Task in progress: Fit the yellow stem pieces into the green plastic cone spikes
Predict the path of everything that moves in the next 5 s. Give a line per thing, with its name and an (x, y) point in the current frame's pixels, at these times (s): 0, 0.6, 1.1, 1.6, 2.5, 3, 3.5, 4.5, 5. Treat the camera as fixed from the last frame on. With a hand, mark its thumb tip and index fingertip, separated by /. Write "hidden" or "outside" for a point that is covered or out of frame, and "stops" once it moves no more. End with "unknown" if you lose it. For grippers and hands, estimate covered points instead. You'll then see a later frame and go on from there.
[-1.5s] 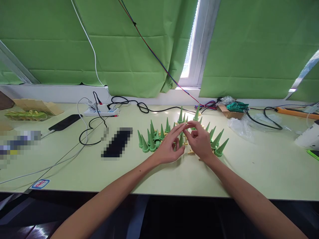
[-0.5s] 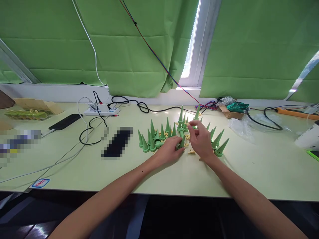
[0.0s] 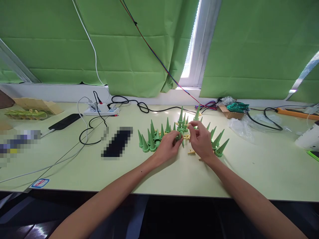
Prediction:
green plastic cone spike: (178, 137) (173, 131) (174, 131) (174, 132) (175, 137) stops
small yellow stem piece: (188, 125) (187, 127) (183, 129) (180, 131) (181, 136) stops
left hand: (182, 139)/(181, 142) (180, 133)/(179, 133) (180, 133)/(179, 133) (180, 134)/(180, 133) (183, 138)/(183, 136) (183, 138)/(185, 136) (182, 137)/(183, 135) stops
right hand: (190, 126)/(188, 126) (189, 126)/(187, 129) (187, 128)/(186, 131) (184, 130)/(184, 134) (183, 130)/(191, 140) (183, 130)/(189, 140) (183, 131)/(184, 137) (183, 130)/(189, 139) (182, 132)/(183, 137)

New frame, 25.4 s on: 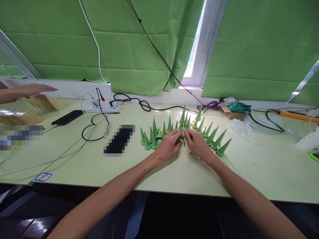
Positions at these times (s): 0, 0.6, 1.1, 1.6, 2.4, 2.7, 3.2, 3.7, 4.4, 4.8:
right hand: (184, 131)/(190, 140) (184, 132)/(190, 140) (184, 131)/(190, 140) (184, 131)/(190, 140) (184, 131)/(190, 139) (184, 131)/(190, 139) (184, 131)/(190, 139) (184, 130)/(190, 140) (186, 128)/(191, 137) (179, 137)/(178, 136)

